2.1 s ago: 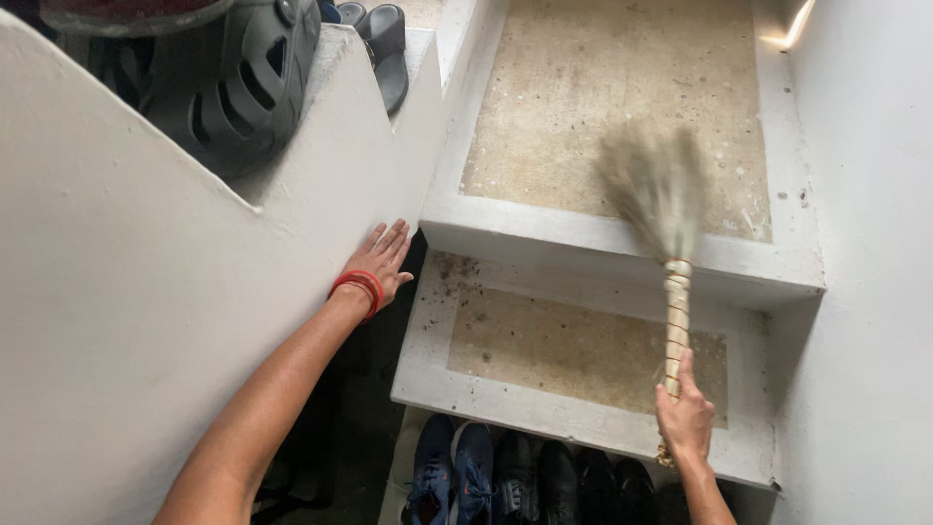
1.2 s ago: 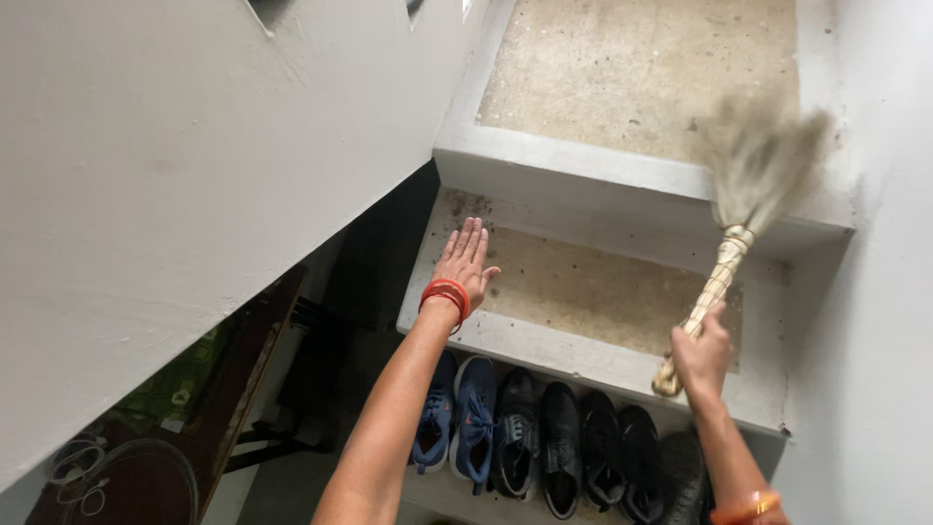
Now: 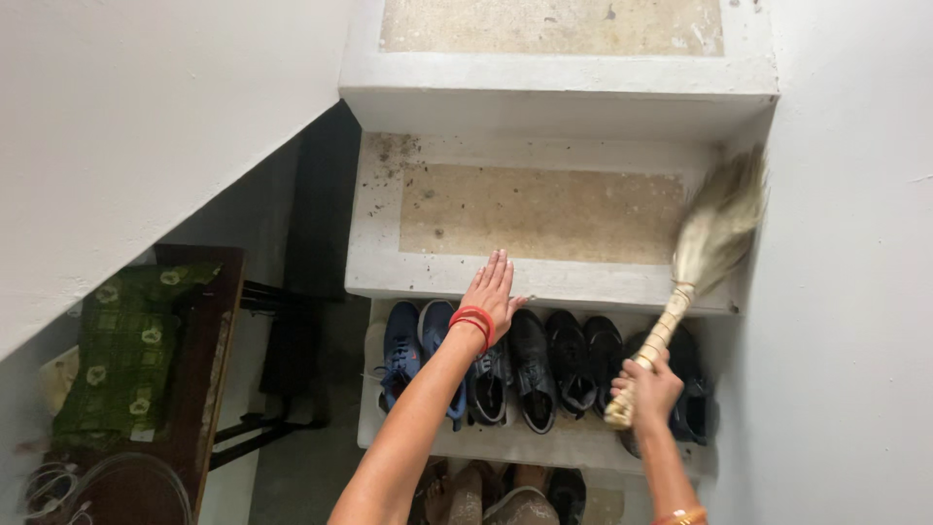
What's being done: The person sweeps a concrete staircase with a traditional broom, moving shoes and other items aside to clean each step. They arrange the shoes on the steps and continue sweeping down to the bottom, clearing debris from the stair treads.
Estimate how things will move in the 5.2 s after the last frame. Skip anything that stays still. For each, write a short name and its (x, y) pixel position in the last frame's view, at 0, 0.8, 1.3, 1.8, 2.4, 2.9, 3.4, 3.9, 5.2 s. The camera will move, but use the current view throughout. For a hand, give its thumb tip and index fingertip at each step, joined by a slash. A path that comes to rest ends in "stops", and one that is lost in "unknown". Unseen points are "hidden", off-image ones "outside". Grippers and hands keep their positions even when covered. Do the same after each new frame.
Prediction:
straw hand broom: (692, 277) (589, 305) (368, 254) (383, 257) (438, 278) (517, 316) (416, 295) (544, 293) (606, 354)
left hand: (521, 297)/(506, 260) (514, 323)/(493, 305) (365, 265)/(367, 257) (341, 260)/(341, 262) (344, 258)/(332, 249) (370, 269)/(352, 257) (404, 270)/(384, 245) (452, 280)/(433, 252) (502, 308)/(484, 278)
right hand: (621, 357)/(633, 350) (572, 445)/(576, 415) (390, 304)/(388, 322) (390, 354)/(397, 372) (435, 381)/(441, 398) (526, 422)/(525, 442) (455, 378)/(457, 401) (538, 381)/(534, 404) (599, 463)/(594, 487)

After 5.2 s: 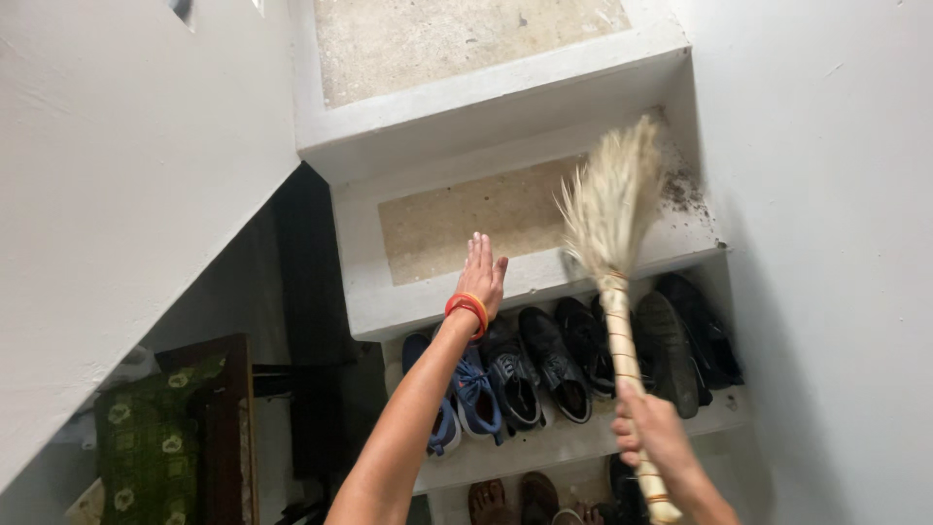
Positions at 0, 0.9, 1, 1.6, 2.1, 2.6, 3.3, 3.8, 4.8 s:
straw hand broom: (612, 277) (493, 261) (530, 235) (528, 227) (533, 269) (599, 263) (658, 131) (528, 122) (528, 122)
pair of black leather shoes: (534, 367) (534, 367) (534, 367) (534, 367) (534, 367) (534, 367) (534, 367) (534, 367) (434, 286)
left hand: (504, 260)/(482, 237) (497, 254)/(474, 229) (490, 250)/(467, 226) (496, 248)/(475, 223) (502, 244)/(487, 218) (508, 239)/(489, 215) (503, 225)/(485, 203) (466, 247)/(448, 233) (452, 208)/(446, 179)
right hand: (623, 387)/(622, 414) (533, 325)/(535, 348) (569, 298)/(568, 322) (572, 293)/(573, 318) (585, 376)/(590, 408) (636, 369)/(638, 404) (671, 239)/(683, 251) (593, 242)/(595, 215) (461, 270)/(480, 268)

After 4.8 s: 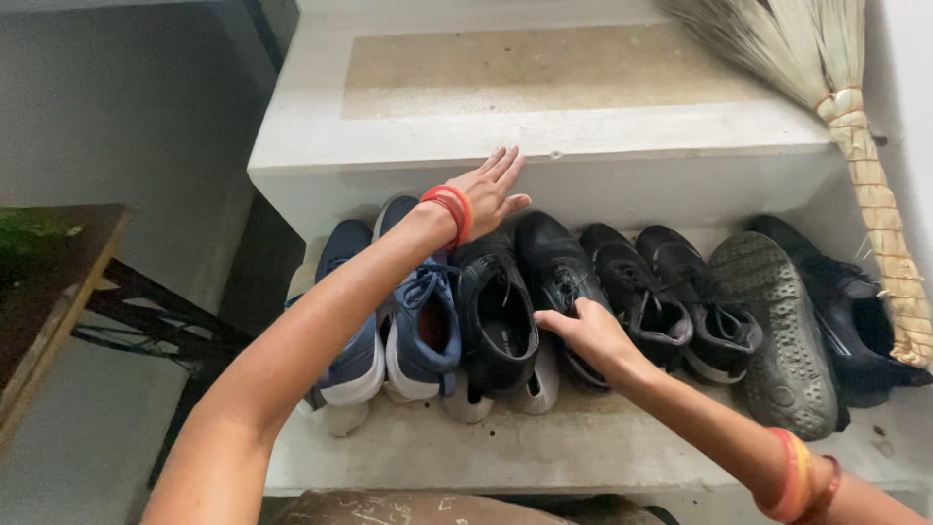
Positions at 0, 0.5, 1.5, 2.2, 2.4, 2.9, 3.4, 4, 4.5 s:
pair of black leather shoes: (532, 303) outside (172, 49) (259, 19) stops
blue sneaker: (347, 321) (347, 321) (347, 321) (347, 321) (218, 299) (190, 198) (345, 23) (357, 23) (414, 10)
blue sneaker: (420, 309) (420, 309) (420, 309) (420, 309) (291, 298) (366, 96) (426, 52) (451, 43) outside
left hand: (527, 200)/(519, 153) (432, 174)/(415, 129) (296, 129)/(206, 50) (325, 176)/(313, 136) (348, 286)/(329, 246) (319, 163)/(341, 142) (464, 128)/(443, 55) (428, 102)/(407, 52) (337, 201)/(332, 190)
right hand: (536, 317)/(566, 320) (654, 374)/(679, 329) (340, 138)/(399, 62) (389, 232)/(423, 186) (386, 287)/(436, 249) (456, 123)/(514, 95) (489, 52)/(510, 36) (498, 18)/(502, 45) (400, 218)/(413, 209)

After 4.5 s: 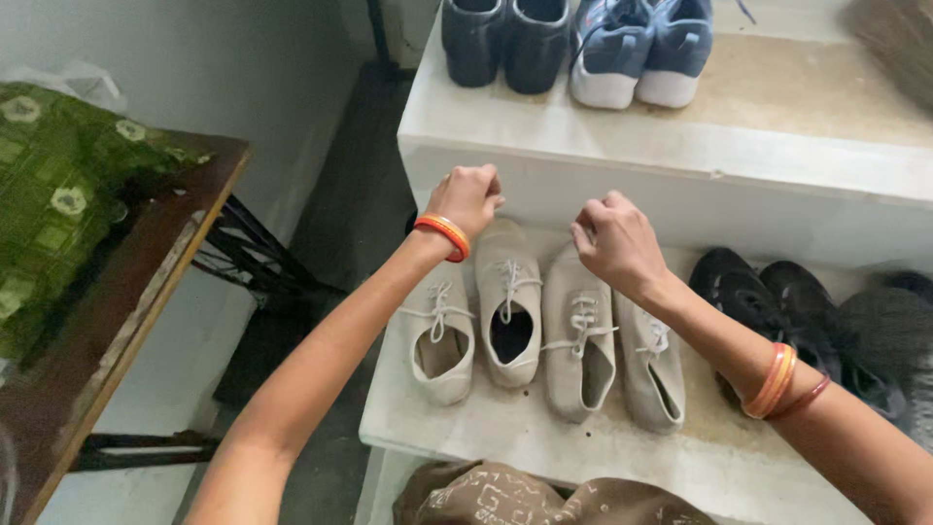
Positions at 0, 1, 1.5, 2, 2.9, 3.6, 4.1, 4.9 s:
pair of cream canvas shoes: (474, 314) (522, 231) (900, 121) (786, 72) outside stops
pair of white canvas shoes with striped soles: (614, 343) (614, 343) (614, 343) (614, 343) (679, 297) outside outside outside
left hand: (500, 204)/(492, 192) (560, 223)/(554, 220) (910, 176)/(904, 171) (761, 141)/(768, 96) (650, 188)/(686, 159) (665, 2)/outside outside outside
right hand: (572, 229)/(582, 221) (555, 250)/(583, 225) (907, 143)/(932, 132) (790, 86)/(794, 80) (677, 319)/(686, 288) outside outside outside

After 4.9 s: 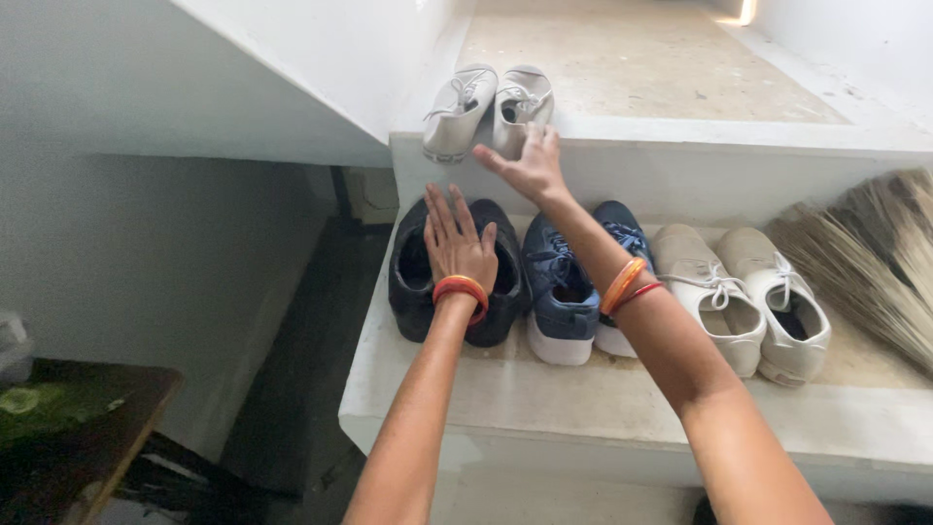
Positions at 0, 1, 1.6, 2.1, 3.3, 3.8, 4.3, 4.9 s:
pair of white canvas shoes with striped soles: (490, 112) (490, 112) (490, 112) (490, 112) (465, 53) (510, 112) stops
pair of black sneakers with gray heel bands: outside outside outside outside (617, 32) (653, 66) stops
left hand: (493, 224)/(448, 185) (491, 207)/(446, 172) outside (793, 500)/(768, 470) (500, 100)/(516, 55) (527, 107)/(541, 74) (851, 407)/(859, 337) outside/(805, 492)
right hand: (487, 150)/(533, 117) (621, 288)/(670, 213) outside outside (572, 39)/outside (594, 157)/(646, 104) (867, 420)/outside outside

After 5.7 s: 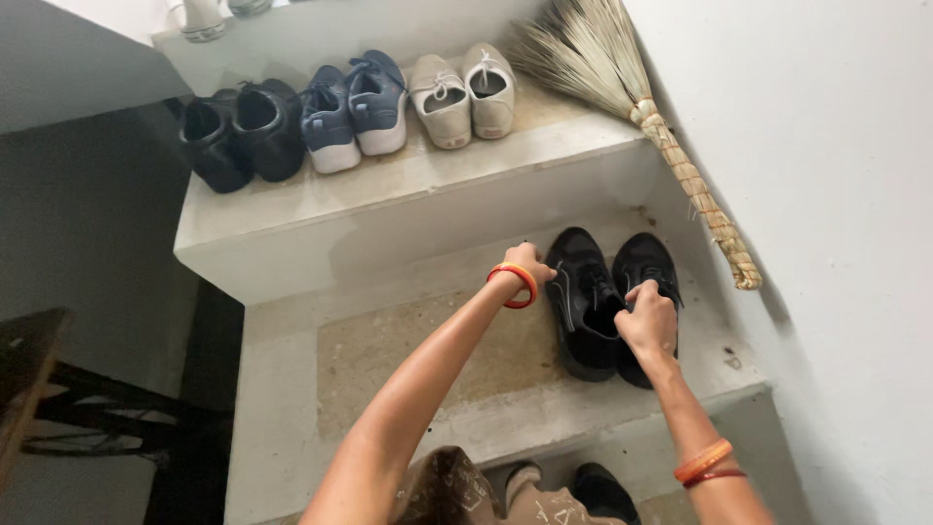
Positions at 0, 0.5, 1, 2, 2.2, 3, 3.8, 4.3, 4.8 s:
straw hand broom: (641, 111) (641, 111) (641, 111) (674, 21) (639, 56) (766, 85) (841, 111) (828, 158) (735, 37)
black sneaker with gray sole: (583, 303) (391, 144) (254, 73) outside stops
black sneaker with gray sole: (647, 299) (491, 165) (315, 60) outside stops
left hand: (554, 274)/(538, 262) (377, 101)/(389, 105) (316, 100)/(275, 50) (548, 128)/(542, 69) (554, 136)/(537, 85) (572, 163)/(555, 116) (576, 170)/(574, 124) (600, 173)/(599, 125) (604, 168)/(604, 122)
right hand: (628, 308)/(636, 295) (515, 123)/(527, 92) (318, 37)/(335, 8) (713, 105)/(703, 56) (664, 90)/(662, 82) (826, 103)/(815, 109) (910, 150)/(897, 119) (868, 195)/(871, 193) (765, 73)/(766, 77)

